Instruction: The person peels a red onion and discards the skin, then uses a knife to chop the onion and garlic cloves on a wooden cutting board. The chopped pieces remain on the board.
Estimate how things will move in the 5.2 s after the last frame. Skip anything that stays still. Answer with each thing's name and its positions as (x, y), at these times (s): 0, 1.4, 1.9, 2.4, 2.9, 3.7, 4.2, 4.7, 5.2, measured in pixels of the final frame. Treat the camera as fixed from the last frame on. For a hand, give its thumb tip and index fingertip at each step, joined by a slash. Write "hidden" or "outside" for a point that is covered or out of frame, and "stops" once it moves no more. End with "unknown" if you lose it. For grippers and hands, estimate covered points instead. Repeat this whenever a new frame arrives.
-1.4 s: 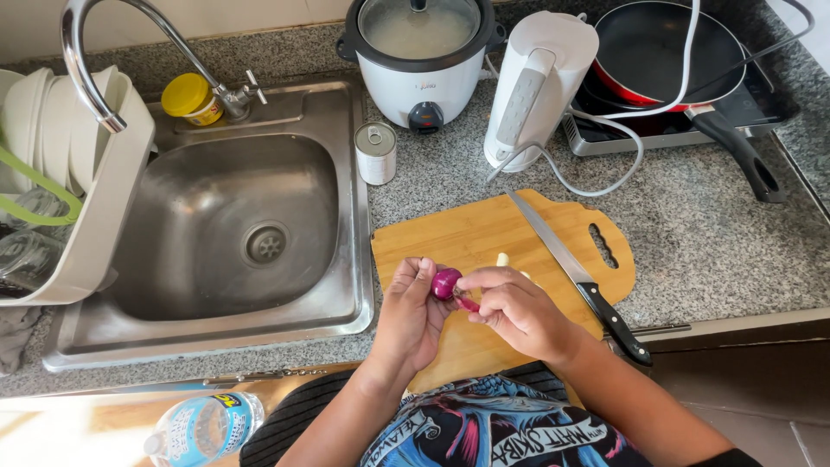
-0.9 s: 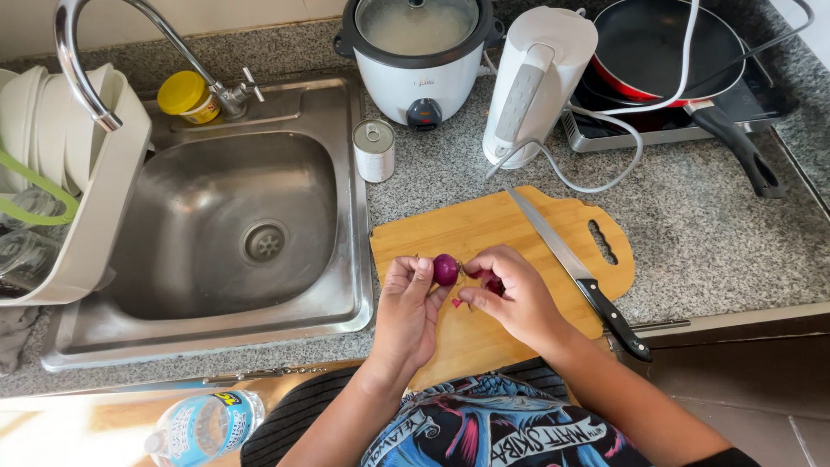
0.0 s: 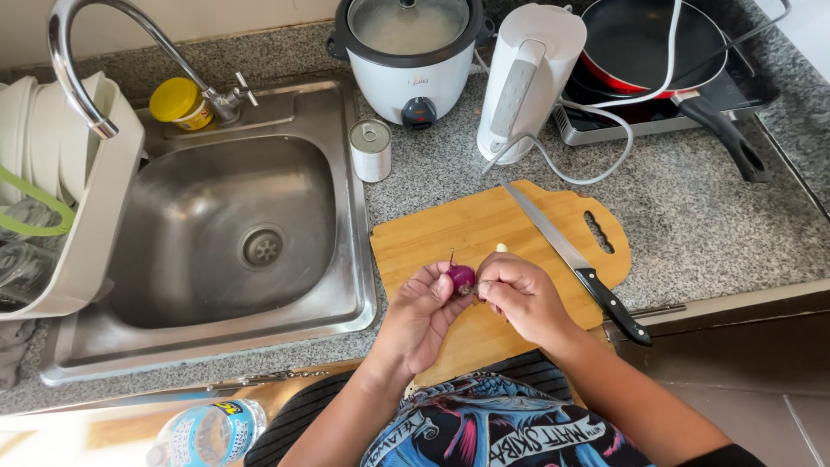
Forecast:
red onion: (460, 278) (466, 293) (480, 311) (443, 243) (442, 270) (429, 229) stops
red onion skin: hidden (499, 318) (484, 333) (460, 293) (545, 390) outside outside outside hidden
left hand: (446, 276)/(453, 266) (457, 307)/(458, 269) (454, 323)/(470, 286) (433, 252)/(426, 221) (440, 273)/(433, 249) (465, 290)/(466, 264) (551, 336)/(563, 323) outside outside
right hand: (480, 284)/(488, 300) (490, 287)/(492, 301) (476, 304)/(473, 312) (467, 289)/(477, 295) (432, 315)/(439, 317) outside outside outside outside

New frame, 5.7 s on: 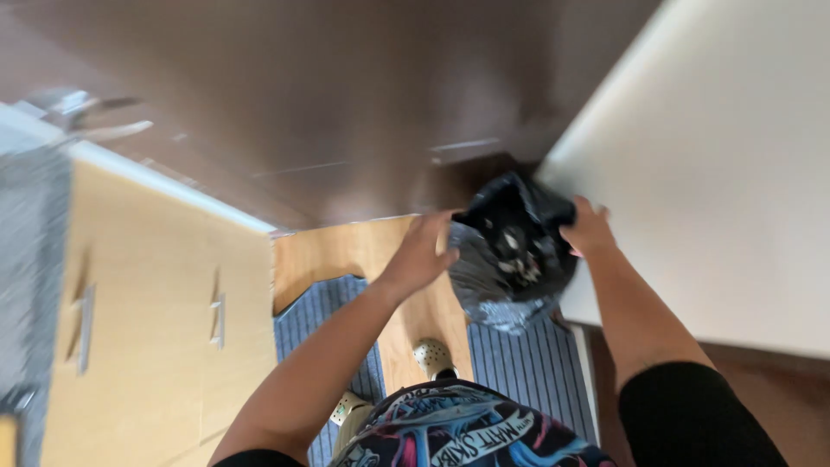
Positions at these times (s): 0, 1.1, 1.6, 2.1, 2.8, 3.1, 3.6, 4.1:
black-handled kitchen knife: hidden (70, 375) (60, 415) outside outside outside outside outside
left hand: (458, 257)/(452, 213) outside outside outside outside outside outside outside
right hand: (564, 233)/(580, 210) (66, 425)/(34, 413) outside outside outside outside outside outside

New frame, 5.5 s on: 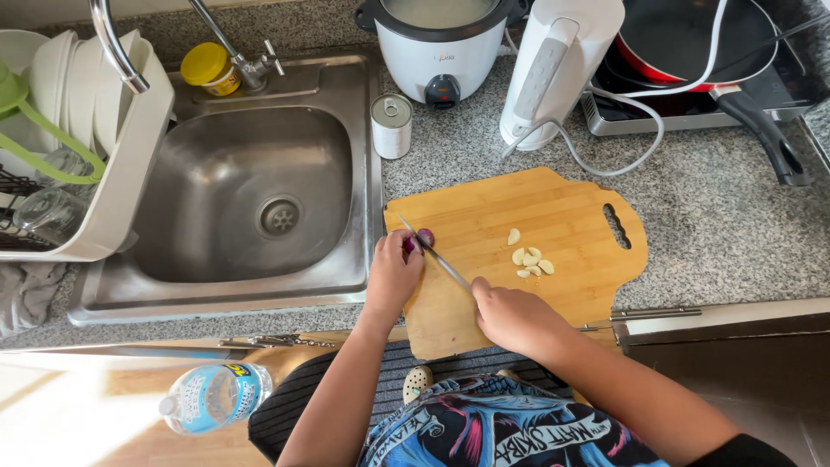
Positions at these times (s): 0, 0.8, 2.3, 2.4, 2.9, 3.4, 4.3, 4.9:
red onion: (411, 244) (404, 242) (441, 268) (447, 267) (449, 270) (452, 270) (440, 280) (435, 282)
black-handled kitchen knife: (468, 288) (462, 290) (522, 295) (518, 296) (495, 306) (508, 316) (508, 291) (526, 294)
left hand: (417, 254)/(410, 236) (407, 249)/(403, 240) (438, 274)/(449, 269) (447, 279)/(455, 271) (460, 282)/(444, 267) (465, 281)/(450, 272) (445, 284)/(441, 277) (464, 289)/(466, 262)
right hand: (485, 310)/(486, 304) (481, 312)/(476, 304) (519, 317)/(532, 313) (512, 318)/(527, 317) (503, 324)/(506, 318) (516, 330)/(509, 317) (535, 306)/(527, 298) (538, 311)/(552, 302)

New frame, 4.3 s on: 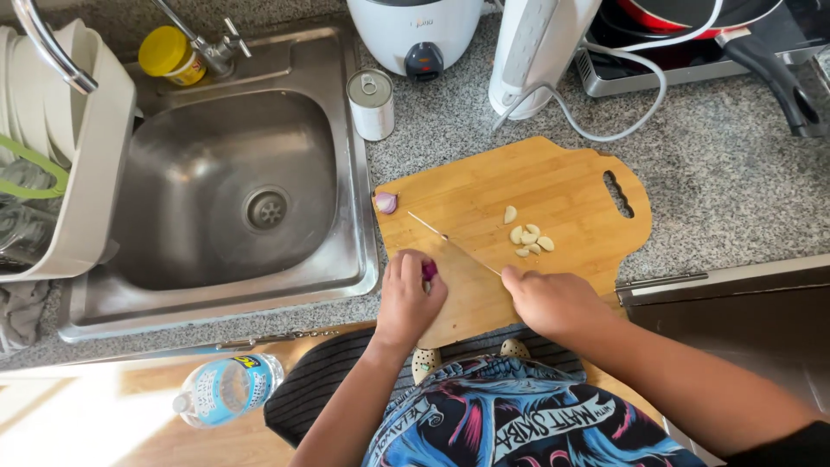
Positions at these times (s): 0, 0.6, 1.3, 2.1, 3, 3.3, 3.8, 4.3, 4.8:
red onion: (428, 270) (423, 272) (417, 275) (435, 241) (488, 228) (493, 225) (480, 250) stops
black-handled kitchen knife: (499, 275) (517, 277) (537, 284) (527, 251) (572, 266) (563, 268) (560, 280) (529, 289) (517, 283)
left hand: (434, 273)/(429, 266) (452, 277)/(453, 250) (433, 284)/(423, 253) (445, 257)/(434, 222) (434, 262)/(445, 236) (488, 240)/(485, 225) (468, 257)/(483, 243) (487, 265)/(481, 246) (494, 262)/(483, 251)
right hand: (528, 289)/(519, 281) (530, 295)/(544, 284) (535, 304)/(550, 297) (523, 275)/(540, 266) (567, 291)/(577, 291) (557, 291)/(570, 289) (550, 300)/(566, 296) (532, 302)/(548, 306) (528, 303)/(531, 297)

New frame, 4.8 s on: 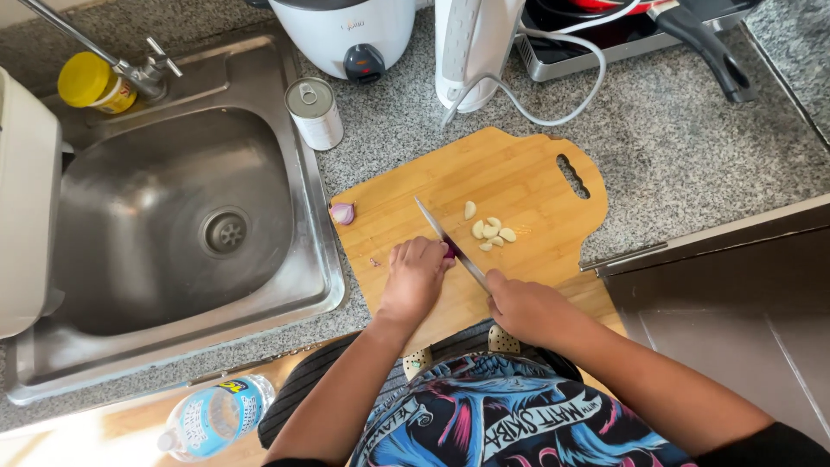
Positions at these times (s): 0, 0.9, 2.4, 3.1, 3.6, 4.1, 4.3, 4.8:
red onion: (449, 250) (474, 225) (436, 241) stops
black-handled kitchen knife: (484, 282) (537, 275) (498, 264) (488, 283) (490, 285) (484, 279) stops
left hand: (459, 263)/(447, 252) (481, 227)/(485, 204) (438, 260)/(432, 230) (438, 251)/(431, 244) stops
right hand: (496, 301)/(499, 293) (554, 306)/(568, 291) (495, 289)/(503, 276) (494, 308)/(508, 300) (501, 308)/(510, 305) (494, 303)/(504, 298) (484, 300)/(491, 293) (491, 301)/(503, 302)

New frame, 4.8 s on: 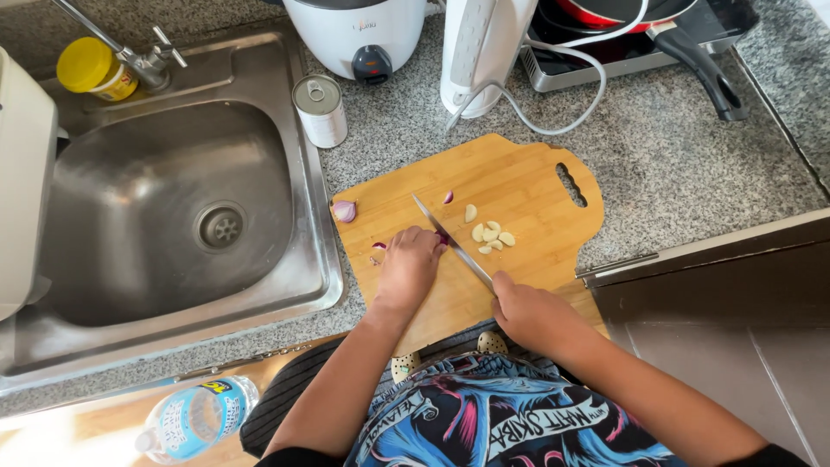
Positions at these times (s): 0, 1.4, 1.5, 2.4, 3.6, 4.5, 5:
black-handled kitchen knife: (486, 279) (465, 271) (466, 269) (464, 267) (526, 267) (518, 270) (517, 270)
small red onion slice: (449, 197) (449, 197) (449, 197) (449, 197) (461, 194) (461, 226) hidden
left hand: (447, 251)/(437, 246) (439, 252)/(432, 251) (438, 251)/(432, 251) (439, 249)/(432, 253) (445, 193)/(450, 193) (457, 225)/(461, 224) (452, 247)/(458, 232)
right hand: (496, 301)/(508, 302) (482, 292)/(484, 288) (480, 292)/(483, 285) (482, 292)/(484, 289) (524, 295)/(533, 293) (515, 300)/(525, 299) (515, 300)/(524, 298)

